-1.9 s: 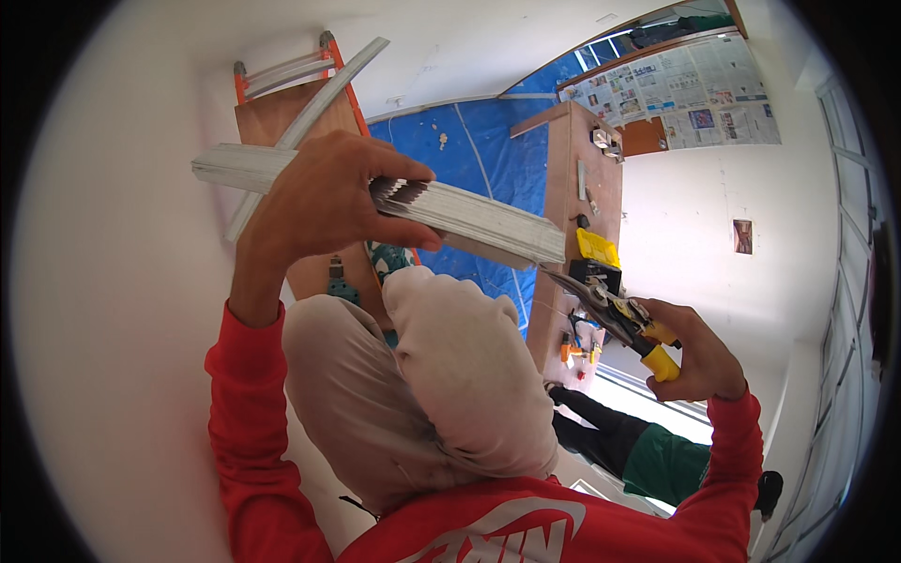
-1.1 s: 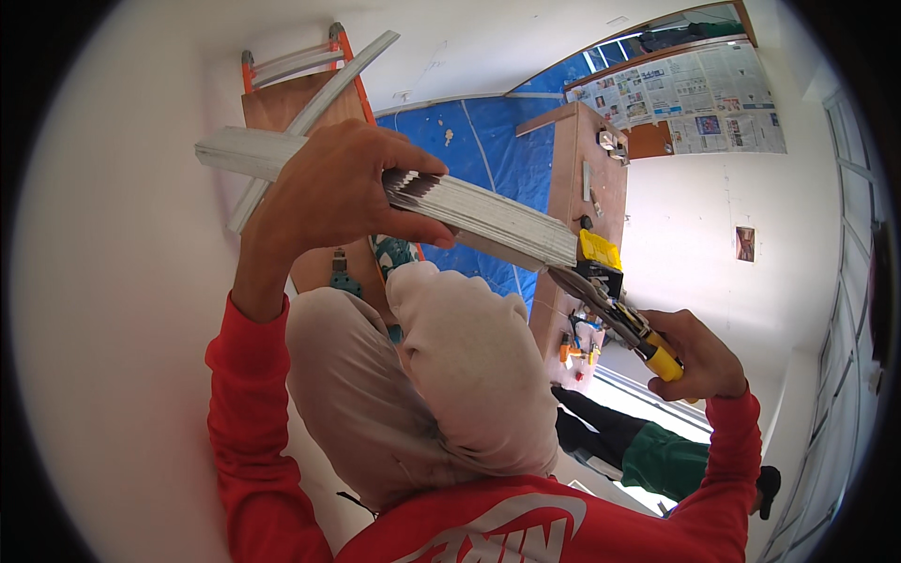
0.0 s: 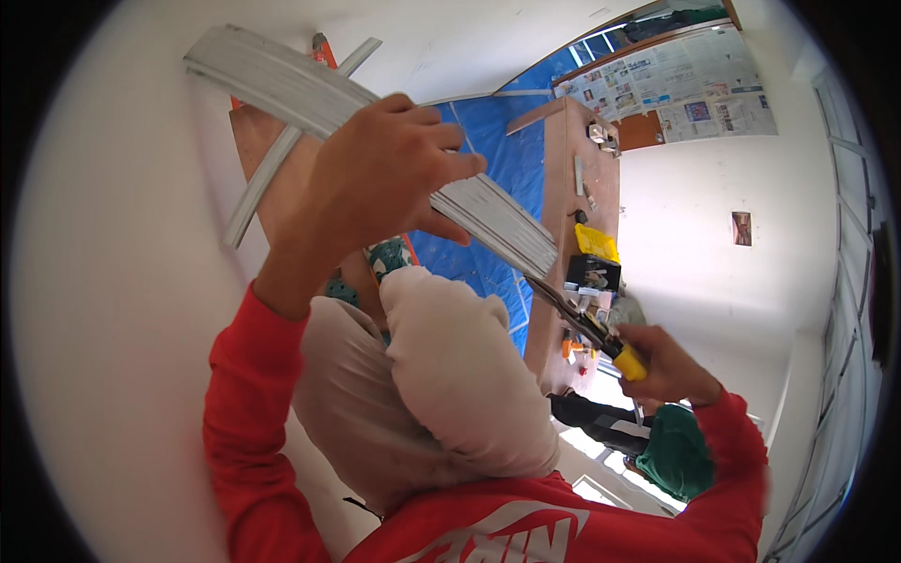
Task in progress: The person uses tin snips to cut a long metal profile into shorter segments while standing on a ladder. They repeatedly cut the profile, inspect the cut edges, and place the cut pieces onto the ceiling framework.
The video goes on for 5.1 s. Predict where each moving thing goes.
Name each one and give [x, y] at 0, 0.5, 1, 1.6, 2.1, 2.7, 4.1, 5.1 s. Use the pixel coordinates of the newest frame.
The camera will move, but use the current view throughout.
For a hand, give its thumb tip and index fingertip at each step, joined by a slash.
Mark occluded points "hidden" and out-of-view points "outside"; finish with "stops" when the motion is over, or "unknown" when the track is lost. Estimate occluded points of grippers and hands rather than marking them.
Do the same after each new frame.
wide ribbed metal profile: [394, 145] [426, 131] [476, 125] [467, 141] [483, 123] [422, 145] [401, 151] [409, 171]
yellow-handled tin snips: [591, 327] [592, 346] [601, 355] [596, 359] [593, 344] [570, 292] [566, 288] [537, 284]
left hand: [448, 238]/[466, 168] [455, 212]/[487, 138] [493, 214]/[536, 132] [482, 228]/[520, 137] [508, 163]/[508, 101] [484, 105]/[431, 148] [499, 136]/[400, 172] [470, 157]/[410, 179]
right hand: [619, 384]/[599, 343] [604, 416]/[575, 364] [630, 433]/[579, 375] [618, 427]/[585, 371] [588, 413]/[579, 336] [543, 367]/[561, 291] [550, 360]/[542, 286] [519, 344]/[514, 293]

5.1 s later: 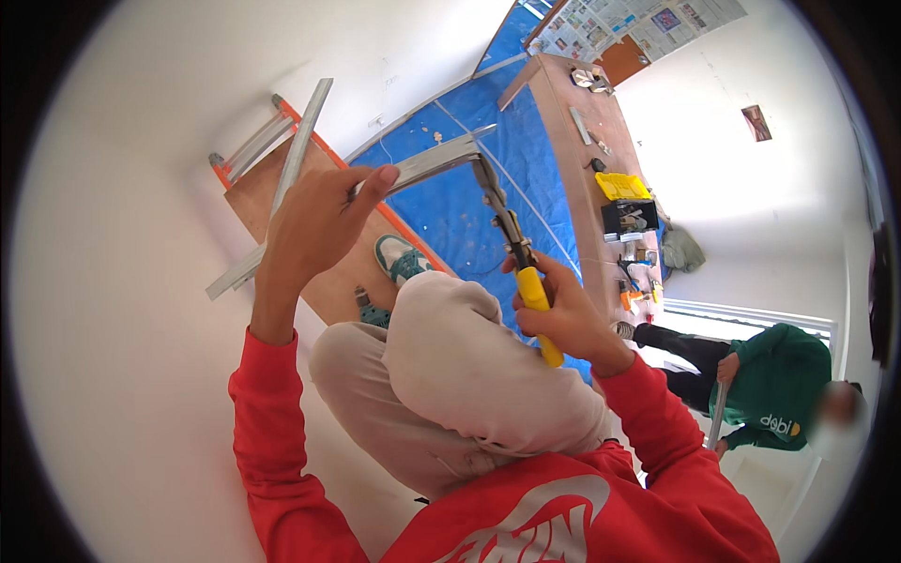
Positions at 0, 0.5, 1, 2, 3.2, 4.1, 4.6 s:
wide ribbed metal profile: [355, 201] [367, 197] [367, 202] [346, 184] [348, 202] [341, 200] [332, 187]
yellow-handled tin snips: [521, 256] [520, 255] [518, 255] [537, 274] [645, 311] [642, 303] [619, 271]
left hand: [393, 169]/[366, 205] [371, 157]/[360, 222] [350, 161]/[383, 200] [313, 156]/[345, 203] [423, 268]/[370, 170] [424, 269]/[373, 170] [415, 250]/[378, 166]
right hand: [518, 320]/[502, 272] [515, 316]/[505, 270] [517, 320]/[513, 265] [542, 366]/[522, 279] [679, 389]/[643, 298] [674, 375]/[649, 324] [642, 343]/[640, 288]

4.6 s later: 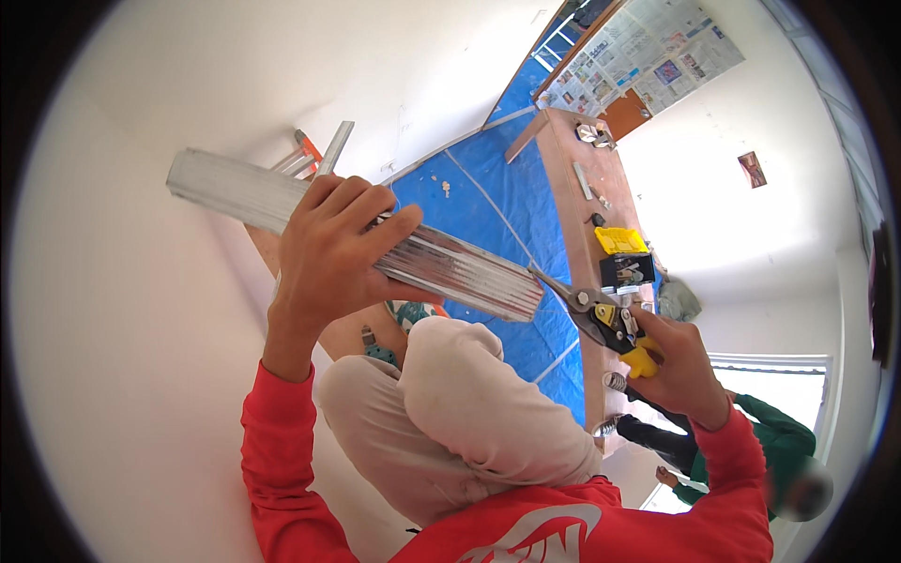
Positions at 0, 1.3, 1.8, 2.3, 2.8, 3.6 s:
wide ribbed metal profile: [366, 236] [318, 195] [319, 186] [325, 215] [348, 224] [366, 238]
yellow-handled tin snips: [605, 321] [469, 261] [336, 279] hidden hidden hidden
left hand: [431, 296]/[408, 224] [374, 235]/[335, 177] [370, 227]/[321, 178] [377, 246]/[360, 198] [408, 264]/[382, 211] [420, 278]/[407, 224]
right hand: [624, 383]/[623, 336] [453, 272]/[461, 254] [330, 279]/[349, 270] [467, 184]/[439, 200] [497, 240]/[500, 237] [512, 263]/[513, 249]

